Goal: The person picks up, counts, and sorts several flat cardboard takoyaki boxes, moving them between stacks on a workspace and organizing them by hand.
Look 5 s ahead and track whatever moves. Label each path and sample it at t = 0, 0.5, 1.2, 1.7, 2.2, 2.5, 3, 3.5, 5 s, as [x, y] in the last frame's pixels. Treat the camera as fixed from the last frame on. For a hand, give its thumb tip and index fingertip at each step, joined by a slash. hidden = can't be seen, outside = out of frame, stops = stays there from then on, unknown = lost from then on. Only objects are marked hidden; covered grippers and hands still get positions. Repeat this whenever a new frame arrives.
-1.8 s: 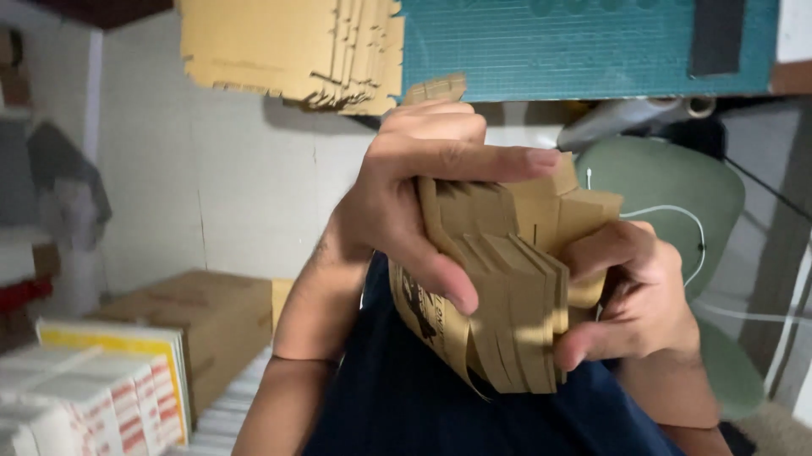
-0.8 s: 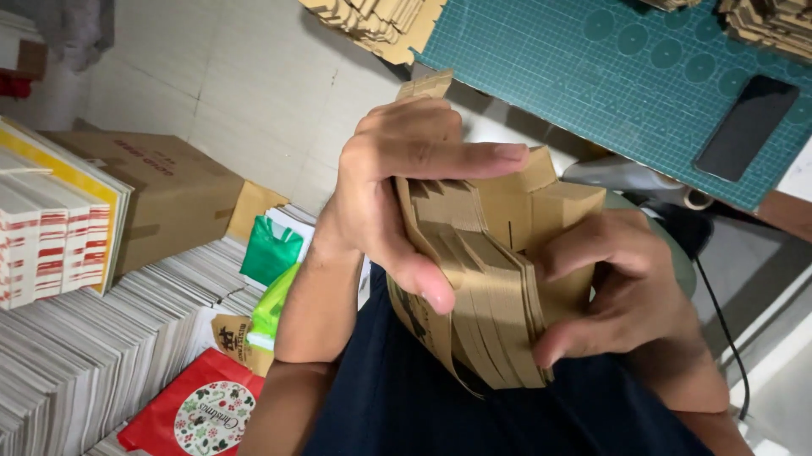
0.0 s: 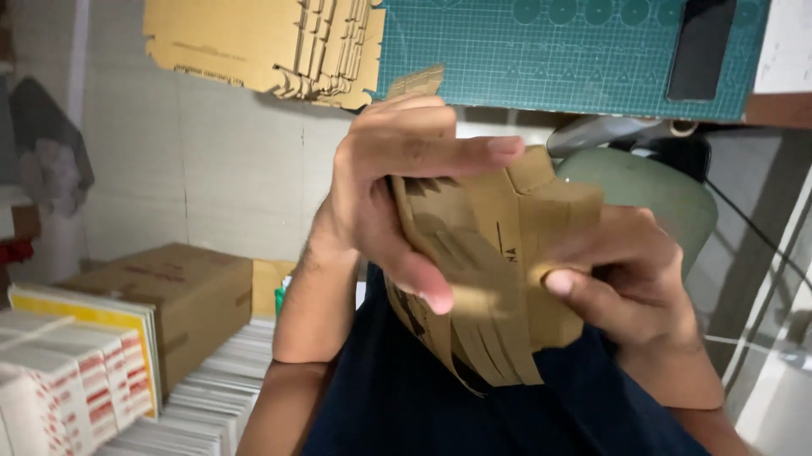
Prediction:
bundle of flat takoyaki boxes: [492, 256] [399, 263] [309, 252] [433, 248] [563, 246] [596, 249] [561, 290] [418, 312] [606, 307]
left hand: [439, 311]/[507, 154] [381, 306]/[500, 173] [343, 296]/[426, 140] [438, 298]/[467, 136] [514, 302]/[529, 136] [538, 302]/[583, 124] [486, 328]/[571, 157] [410, 334]/[496, 181] [528, 343]/[559, 149]
right hand: [554, 284]/[561, 264] [460, 367]/[497, 299] [461, 292]/[464, 288] [536, 325]/[533, 257] [619, 321]/[580, 256] [622, 335]/[613, 258] [573, 339]/[605, 278] [474, 385]/[492, 318] [596, 362]/[601, 288]

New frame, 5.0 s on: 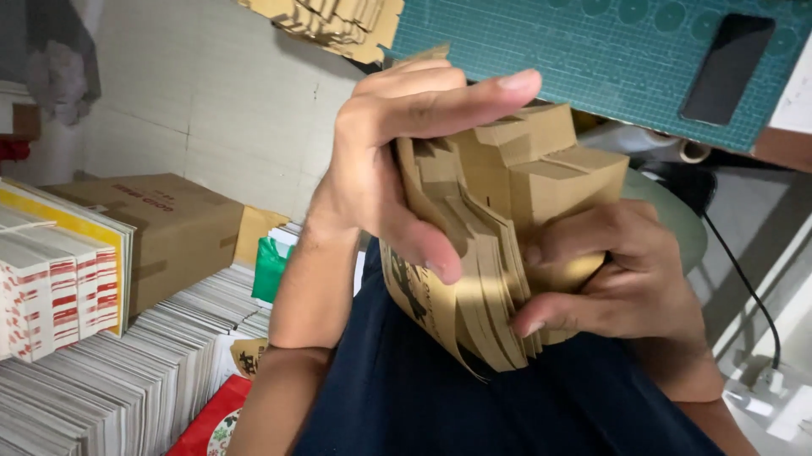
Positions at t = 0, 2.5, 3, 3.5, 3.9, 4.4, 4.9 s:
bundle of flat takoyaki boxes: [505, 228] outside outside outside outside stops
thin bundle of flat takoyaki boxes: hidden hidden hidden [235, 42] [291, 56] [326, 48] outside
thick stack of flat takoyaki boxes: [317, 18] [317, 18] [317, 18] [317, 18] [317, 18] [317, 18] [362, 14]
right hand: [522, 329]/[543, 256] outside outside outside [327, 130]/[340, 104] outside outside

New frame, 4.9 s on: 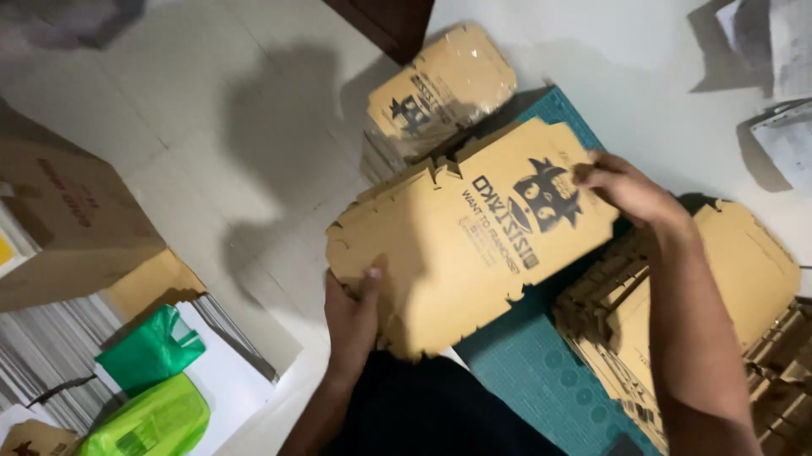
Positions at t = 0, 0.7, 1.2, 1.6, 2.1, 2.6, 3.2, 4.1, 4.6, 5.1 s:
thick stack of flat takoyaki boxes: [470, 235] [454, 238] [450, 241] [462, 254] [472, 215] [480, 223] [483, 220] [460, 313] [494, 421] outside
left hand: [374, 267]/[351, 254] [380, 266]/[359, 257] [376, 269]/[360, 257] [386, 276]/[347, 253] [365, 242]/[340, 202] [372, 237]/[307, 175] [375, 227]/[308, 163] [351, 271]/[356, 254] [364, 388]/[386, 367] outside
right hand: [577, 180]/[591, 150] [541, 197]/[556, 207] [545, 218]/[556, 234] [571, 231]/[584, 228] [565, 249]/[618, 212] [556, 265]/[653, 221] [575, 262]/[654, 227] unknown

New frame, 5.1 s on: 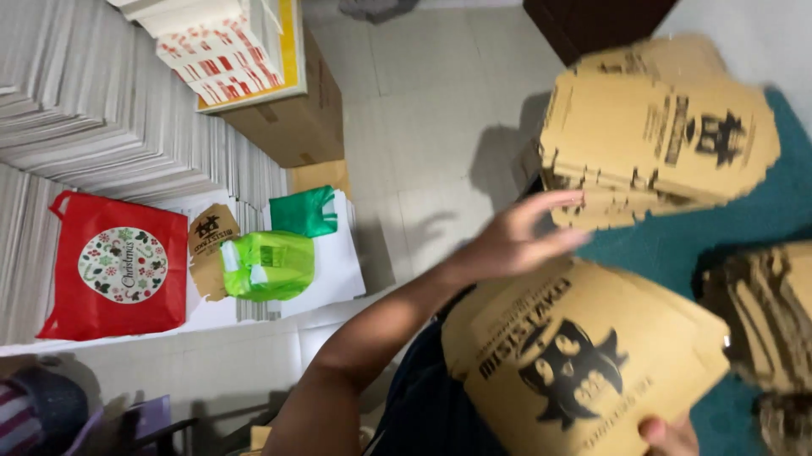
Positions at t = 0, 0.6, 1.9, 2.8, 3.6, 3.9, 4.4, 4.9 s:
thick stack of flat takoyaki boxes: [577, 361] [601, 419] [613, 424] [686, 346] [734, 352] [707, 384] [650, 449] [612, 444]
left hand: [580, 243]/[584, 201] [600, 390]/[575, 318] [562, 375]/[619, 331] [683, 289]/[717, 302] [742, 292]/[807, 319] [721, 332]/[788, 349] [636, 395]/[725, 393] [594, 389]/[681, 374]
right hand: [650, 421]/[636, 343] outside/[598, 403] outside/[714, 450] [672, 447]/[687, 367] [685, 442]/[714, 390] outside/[695, 426] outside outside

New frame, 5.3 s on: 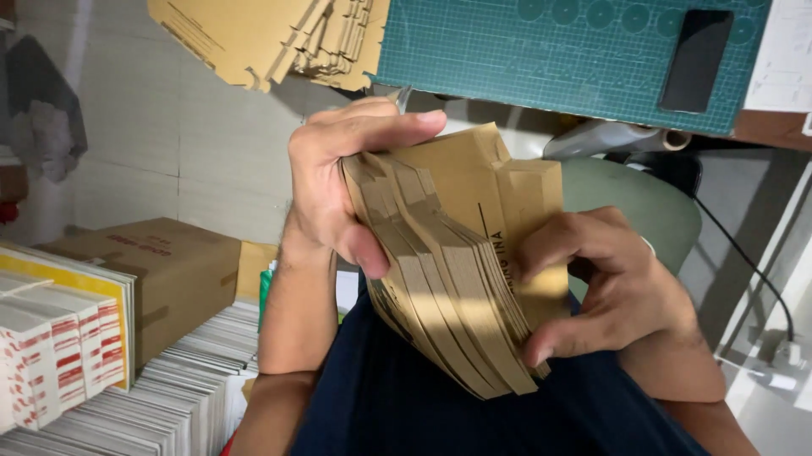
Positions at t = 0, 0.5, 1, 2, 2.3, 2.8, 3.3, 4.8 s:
thick stack of flat takoyaki boxes: [457, 256] [310, 239] [256, 226] [462, 238] [529, 243] [585, 233] [598, 218] [343, 233]
left hand: [367, 272]/[430, 122] [187, 236]/[295, 110] [134, 219]/[243, 101] [370, 255]/[432, 110] [444, 267]/[489, 116] [506, 265]/[544, 106] [510, 253]/[560, 89] [228, 243]/[318, 108]
right hand: [531, 358]/[528, 281] [377, 345]/[390, 274] [325, 329]/[342, 266] [541, 356]/[535, 277] [612, 361]/[597, 279] [680, 352]/[656, 271] [691, 337]/[665, 261] [401, 345]/[420, 283]

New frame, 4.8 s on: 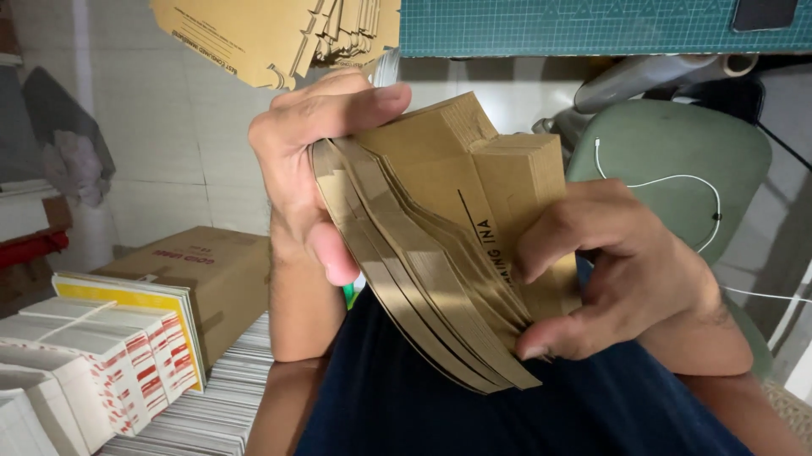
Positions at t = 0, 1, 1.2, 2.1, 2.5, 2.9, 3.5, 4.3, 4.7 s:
thick stack of flat takoyaki boxes: [447, 241] [552, 243] [585, 236] [514, 263] [441, 278] [418, 285] [504, 279] [662, 265] [623, 263]
left hand: [331, 271]/[398, 102] [442, 277]/[486, 95] [477, 274]/[524, 90] [409, 307]/[465, 122] [327, 325]/[397, 145] [306, 322]/[380, 154] [408, 313]/[456, 141] [568, 308]/[602, 122] [530, 312]/[580, 121]
right hand: [527, 354]/[535, 283] [631, 362]/[633, 285] [671, 356]/[665, 284] [595, 392]/[595, 296] [517, 394]/[525, 304] [489, 384]/[497, 312] [568, 402]/[570, 312] [755, 339]/[728, 300] [696, 388]/[698, 306]

